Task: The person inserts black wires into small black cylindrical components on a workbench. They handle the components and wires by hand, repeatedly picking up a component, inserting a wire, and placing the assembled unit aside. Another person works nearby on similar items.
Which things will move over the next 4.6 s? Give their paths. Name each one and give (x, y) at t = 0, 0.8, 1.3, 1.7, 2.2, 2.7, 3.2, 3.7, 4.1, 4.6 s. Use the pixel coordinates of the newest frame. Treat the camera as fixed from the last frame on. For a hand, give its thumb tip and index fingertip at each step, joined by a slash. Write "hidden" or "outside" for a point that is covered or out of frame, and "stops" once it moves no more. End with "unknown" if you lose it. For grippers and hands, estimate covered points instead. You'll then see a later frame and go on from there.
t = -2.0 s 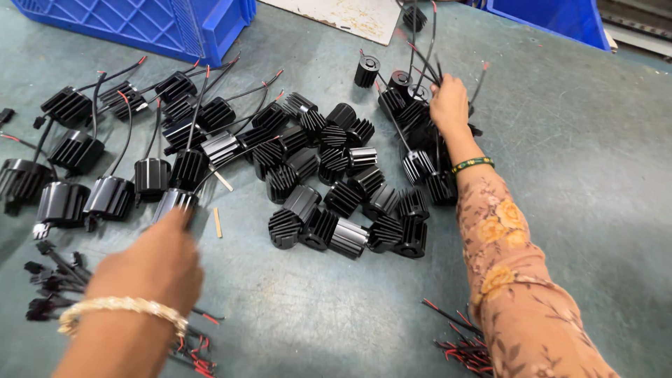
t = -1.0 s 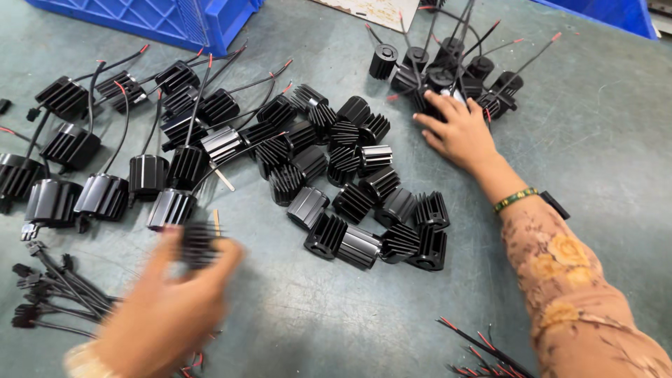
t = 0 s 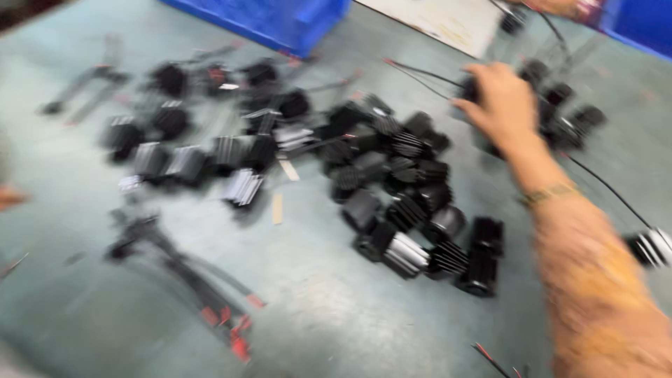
bunch of wired black cylinders: (530, 105) outside stops
left hand: (50, 98)/(41, 107) outside outside outside outside outside outside outside outside outside
right hand: (457, 107)/(470, 73) outside outside outside outside outside outside outside outside outside

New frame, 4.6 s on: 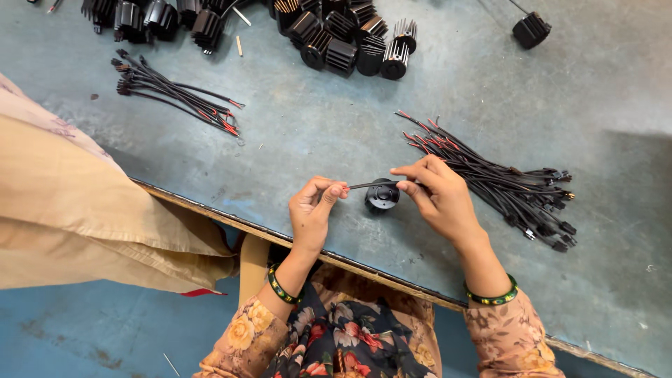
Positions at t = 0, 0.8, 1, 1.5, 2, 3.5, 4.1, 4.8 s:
black finned cylinder: (381, 195) (381, 195) (381, 195) (362, 171) (339, 159) (354, 163) (359, 158) (371, 170)
black wire with red tip: (397, 184) (491, 143) (474, 149) (449, 163) (395, 189) (396, 186) (388, 181) (386, 175)
left hand: (336, 185)/(341, 188) (339, 185)/(343, 169) (383, 212)/(367, 160) (345, 166)/(358, 150) (309, 146)/(339, 149) (327, 153)/(348, 145) (335, 157)/(346, 143) (353, 169)/(349, 163)
right hand: (399, 185)/(400, 173) (496, 140)/(497, 150) (480, 150)/(485, 151) (446, 164)/(456, 161) (405, 191)/(411, 186) (404, 188)/(409, 183) (397, 185)/(404, 181) (388, 184)/(403, 178)

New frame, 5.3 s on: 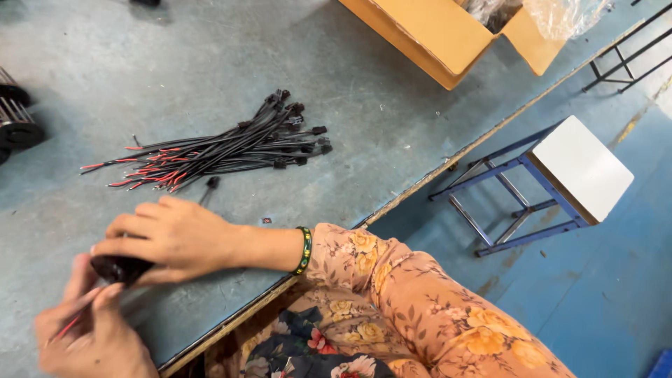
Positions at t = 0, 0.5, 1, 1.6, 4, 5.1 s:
black finned cylinder: (121, 266) (131, 157) (113, 163) outside outside outside
black finned cylinder: hidden hidden hidden hidden (125, 265) (98, 306)
black wire with red tip: (105, 286) (94, 235) (139, 99) (7, 29) hidden hidden
left hand: (103, 292)/(87, 297) (131, 302)/(46, 306) (141, 287)/(126, 279) (135, 276)/(127, 270) (111, 275)/(91, 260) (122, 313)/(74, 295)
right hand: (140, 281)/(95, 248) (146, 179)/(129, 136) (123, 149)/(116, 121) (6, 56)/(10, 38) (205, 144)/(200, 140) (135, 264)/(121, 269)

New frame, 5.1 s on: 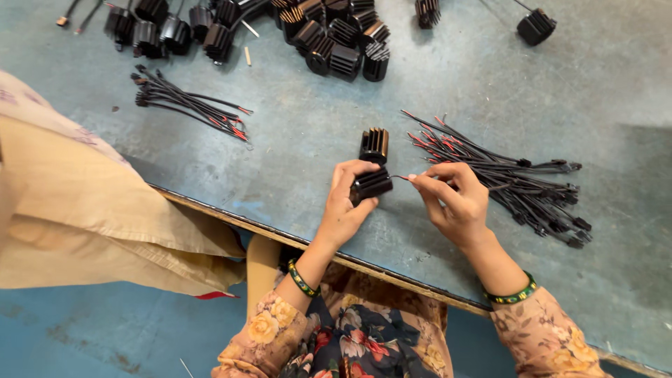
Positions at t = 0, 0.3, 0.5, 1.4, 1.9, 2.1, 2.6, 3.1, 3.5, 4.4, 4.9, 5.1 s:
black finned cylinder: (372, 184) (378, 194) (377, 193) (375, 197) (371, 194) (372, 195) (374, 195) (379, 192) (380, 195) (436, 157) (469, 50) (464, 26)
black wire with red tip: (436, 181) (427, 184) (430, 188) (437, 171) (417, 185) (413, 185) (401, 194) (406, 197) (384, 187) (472, 122) (475, 31) hidden
left hand: (373, 199)/(373, 167) (384, 209)/(383, 179) (383, 193)/(380, 179) (384, 212)/(374, 183) (377, 210)/(372, 182) (377, 212)/(373, 182) (382, 211)/(376, 179) (392, 210)/(366, 168) (381, 203)/(378, 190) (341, 173)/(342, 163) (383, 185)/(380, 180) (380, 181)/(377, 177)
right hand: (415, 181)/(414, 177) (409, 183)/(410, 177) (404, 189)/(405, 182) (444, 171)/(439, 167) (426, 187)/(417, 184) (420, 186)/(414, 183) (405, 197)/(406, 190) (403, 197)/(412, 187) (384, 222)/(384, 175) (440, 163)/(454, 140) (465, 56)/(481, 37) (454, 23)/(464, 12)

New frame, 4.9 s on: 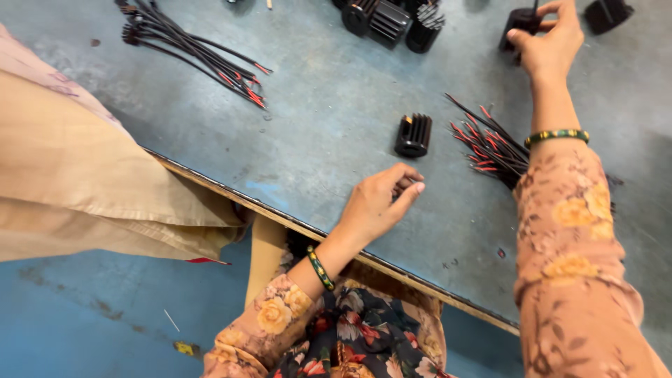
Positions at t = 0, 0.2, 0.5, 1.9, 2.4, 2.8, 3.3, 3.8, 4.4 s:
black finned cylinder: (521, 29) outside hidden outside stops
black finned cylinder: (413, 135) (413, 135) (413, 135) (415, 185) (412, 181) (386, 157) (376, 173) (378, 189) (370, 186)
black wire with red tip: hidden hidden hidden (519, 164) (536, 165) outside (476, 162) (431, 194) (457, 183)
left hand: (421, 186)/(416, 178) (417, 180)/(412, 174) (415, 178)/(410, 171) (428, 205)/(407, 179) (421, 196)/(400, 174) (389, 168)/(371, 142) (388, 181)/(383, 155) (392, 177)/(402, 172) (373, 167)/(390, 161)
right hand: (516, 36)/(541, 16) outside (479, 3)/outside (517, 169)/(522, 163) (538, 165)/(542, 158) (648, 180)/(630, 176) (475, 175)/(465, 170) (431, 200)/(435, 193) (457, 190)/(462, 182)

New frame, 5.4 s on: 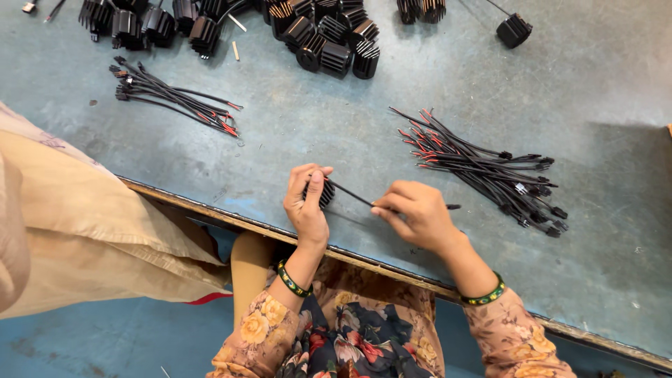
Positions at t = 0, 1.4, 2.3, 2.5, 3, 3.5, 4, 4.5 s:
black finned cylinder: (319, 190) (309, 179) (374, 182) (358, 170) (331, 162) (333, 163) stops
black wire with red tip: (372, 205) (392, 189) (419, 160) (400, 182) (373, 205) (376, 201) (377, 200) (392, 191)
left hand: (319, 172)/(327, 175) (287, 167)/(303, 156) (363, 176)/(368, 165) (346, 170)/(345, 161) (317, 162)/(318, 144) (321, 162)/(320, 146) (325, 164)/(325, 147) (325, 168)/(322, 147)
right hand: (378, 210)/(384, 206) (395, 194)/(398, 188) (422, 173)/(415, 178) (403, 190)/(405, 196) (378, 210)/(383, 219) (381, 206)/(384, 216) (382, 205)/(386, 214) (397, 195)/(396, 205)

